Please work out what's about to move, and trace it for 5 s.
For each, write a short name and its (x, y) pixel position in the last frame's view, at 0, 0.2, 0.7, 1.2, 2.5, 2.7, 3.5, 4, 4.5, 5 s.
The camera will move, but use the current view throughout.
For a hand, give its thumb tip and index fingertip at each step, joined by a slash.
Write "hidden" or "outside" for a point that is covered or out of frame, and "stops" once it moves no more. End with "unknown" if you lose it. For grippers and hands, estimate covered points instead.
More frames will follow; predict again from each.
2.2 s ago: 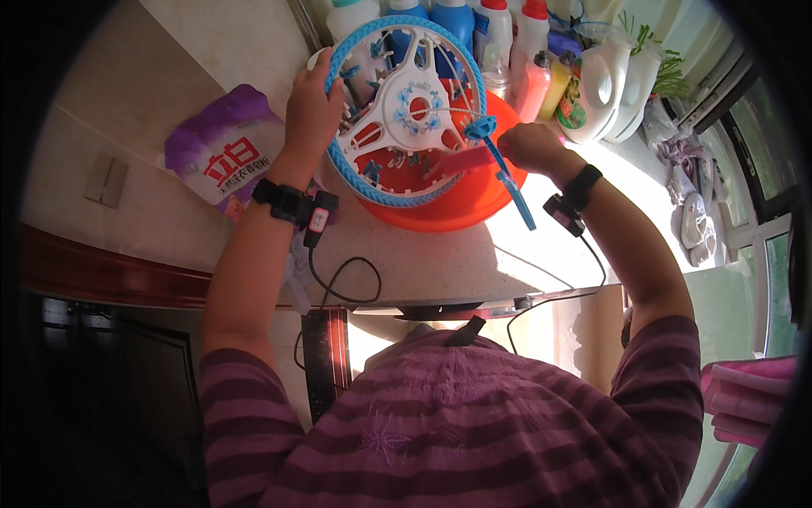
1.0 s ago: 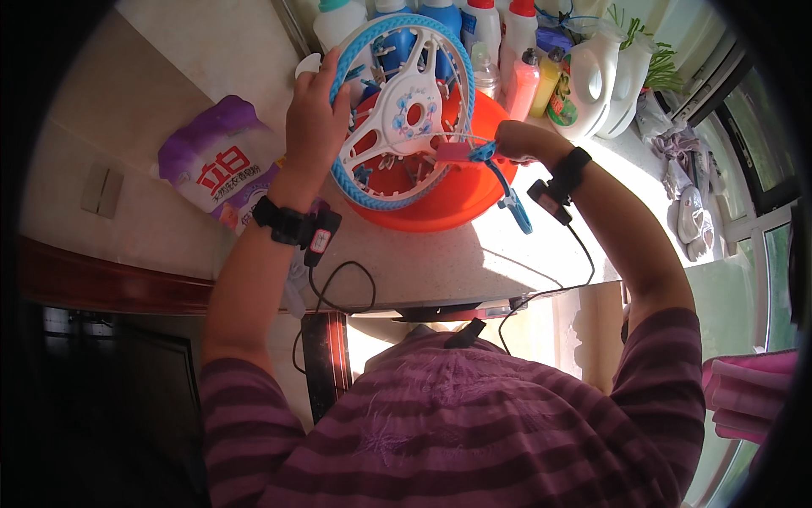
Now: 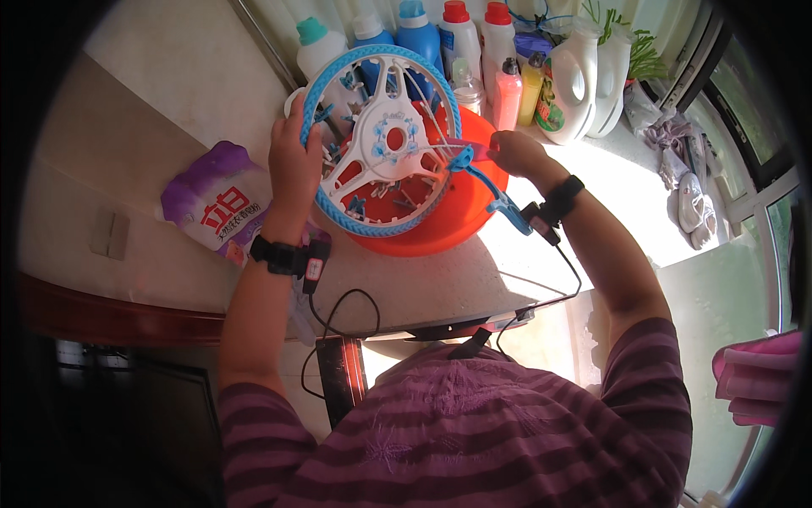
pink scrub brush: (472, 150) (480, 153) (475, 152) (479, 158) (434, 177) (440, 157) (458, 127) (456, 128) (439, 138) (445, 138)
left hand: (314, 129)/(300, 96) (309, 128)/(295, 98) (336, 192)/(287, 165) (320, 160)/(295, 101) (317, 152)/(296, 104) (314, 149)/(298, 95) (315, 145)/(308, 87) (319, 141)/(311, 84) (317, 141)/(308, 85) (312, 139)/(302, 83)
right hand: (490, 155)/(495, 148) (490, 163)/(493, 151) (488, 165)/(490, 151) (489, 168)/(491, 157) (434, 164)/(433, 160) (470, 168)/(467, 163) (482, 152)/(477, 141) (484, 146)/(473, 131) (464, 161)/(455, 155) (470, 165)/(465, 161)

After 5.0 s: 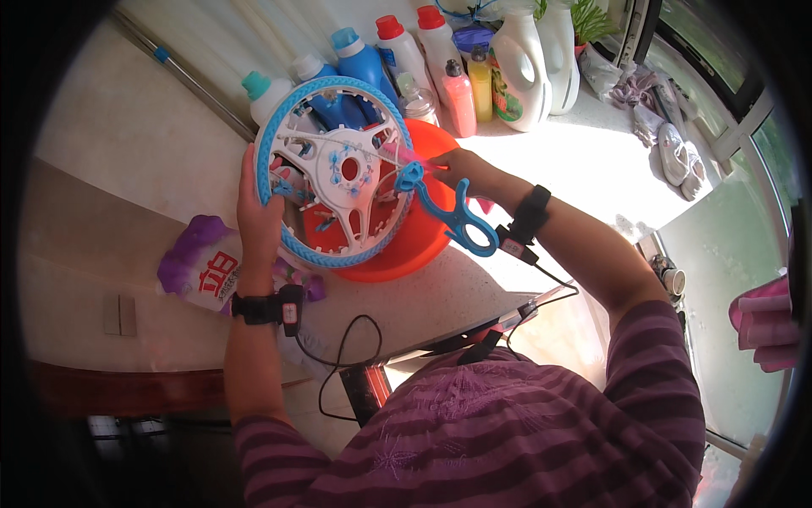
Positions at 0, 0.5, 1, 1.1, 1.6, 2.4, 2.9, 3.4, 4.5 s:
pink scrub brush: (406, 157) (397, 213) (404, 213) (409, 183) (409, 203) (397, 207) (400, 193) (393, 227) (381, 228)
left hand: (277, 194)/(254, 144) (282, 192)/(262, 138) (284, 193)/(264, 140) (286, 195)/(267, 142) (280, 195)/(257, 146) (283, 199)/(258, 153) (289, 213)/(251, 184) (292, 216)/(255, 193) (293, 217)/(259, 189)
right hand: (437, 178)/(432, 175) (414, 211)/(406, 202) (420, 215)/(414, 210) (430, 198)/(428, 192) (450, 208)/(441, 201) (420, 210)/(419, 203) (419, 198)/(421, 198) (434, 212)/(423, 205) (403, 206)/(401, 204)

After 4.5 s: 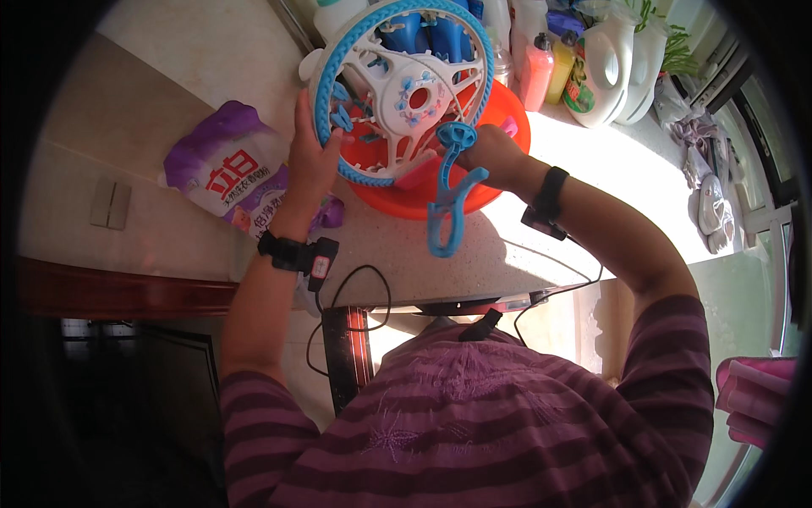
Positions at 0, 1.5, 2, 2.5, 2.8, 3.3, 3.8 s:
round blue and white clip hanger: (415, 98) (414, 98) (413, 99) (408, 96) (399, 96) (389, 86) (403, 91)
pink scrub brush: (424, 169) (432, 174) (431, 173) (449, 167) (446, 164) (474, 156) (467, 153)
left hand: (337, 130)/(307, 92) (337, 137)/(304, 102) (339, 141)/(306, 106) (347, 160)/(301, 128) (334, 158)/(299, 128) (307, 98)/(292, 60) (319, 100)/(299, 67)
right hand: (454, 154)/(451, 152) (462, 176)/(461, 170) (463, 176)/(466, 171) (492, 177)/(485, 164) (491, 175)/(489, 163) (512, 163)/(511, 157) (494, 164)/(496, 160)

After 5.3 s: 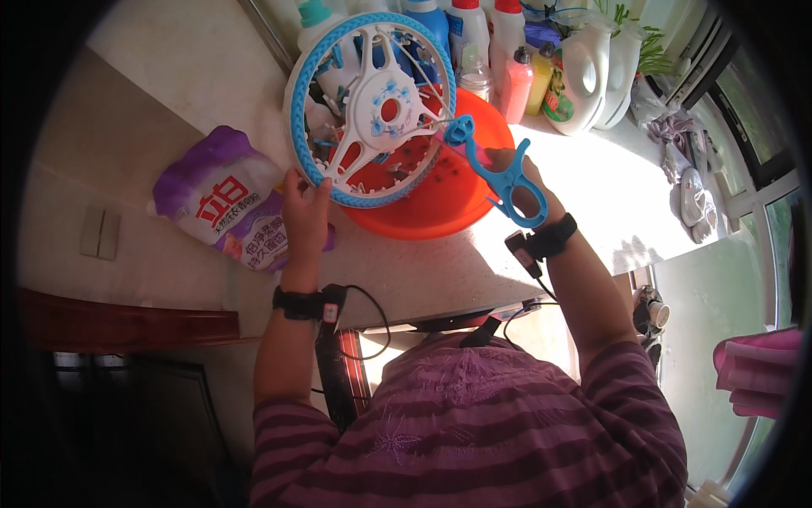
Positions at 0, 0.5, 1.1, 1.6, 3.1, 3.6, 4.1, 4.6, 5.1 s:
pink scrub brush: (464, 147) (457, 156) (438, 178) (451, 168) (457, 181) (426, 190) (443, 178) stops
left hand: (328, 179)/(314, 168) (333, 176)/(312, 158) (338, 174)/(322, 159) (341, 178)/(324, 167) (329, 162)/(289, 128) (344, 192)/(314, 173) (346, 191)/(318, 176) (354, 196)/(320, 180) (357, 199)/(322, 172)
right hand: (481, 172)/(488, 173) (481, 175)/(489, 171) (467, 190)/(469, 190) (465, 202)/(467, 201) (478, 186)/(470, 173) (452, 197)/(448, 193) (471, 186)/(469, 179) stops

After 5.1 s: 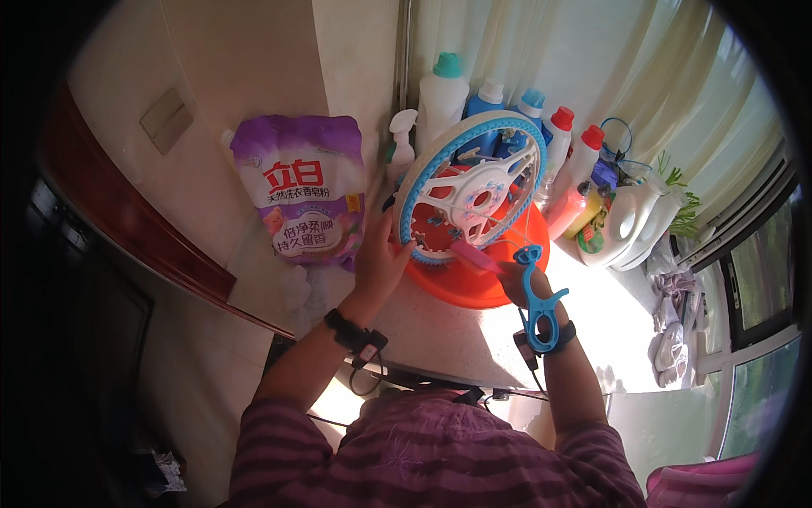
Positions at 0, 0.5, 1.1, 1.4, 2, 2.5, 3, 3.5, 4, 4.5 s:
pink scrub brush: (480, 259) (475, 262) (476, 269) (512, 265) (518, 269) (504, 262) (498, 268) (539, 276) (537, 152) (547, 148)
left hand: (411, 244)/(396, 207) (402, 235)/(394, 203) (394, 213)/(384, 178) (392, 173)/(391, 138) (391, 154)/(398, 119) (398, 150)/(406, 117) (397, 154)/(409, 120) (402, 164)/(413, 124) (404, 166)/(417, 126) (412, 166)/(423, 128)
right hand: (501, 278)/(499, 268) (497, 280)/(494, 269) (506, 287)/(503, 282) (529, 282)/(529, 273) (521, 295)/(516, 273) (513, 297)/(508, 272) (516, 295)/(507, 274) (561, 308)/(559, 279) (561, 187)/(558, 153) (575, 180)/(564, 149)

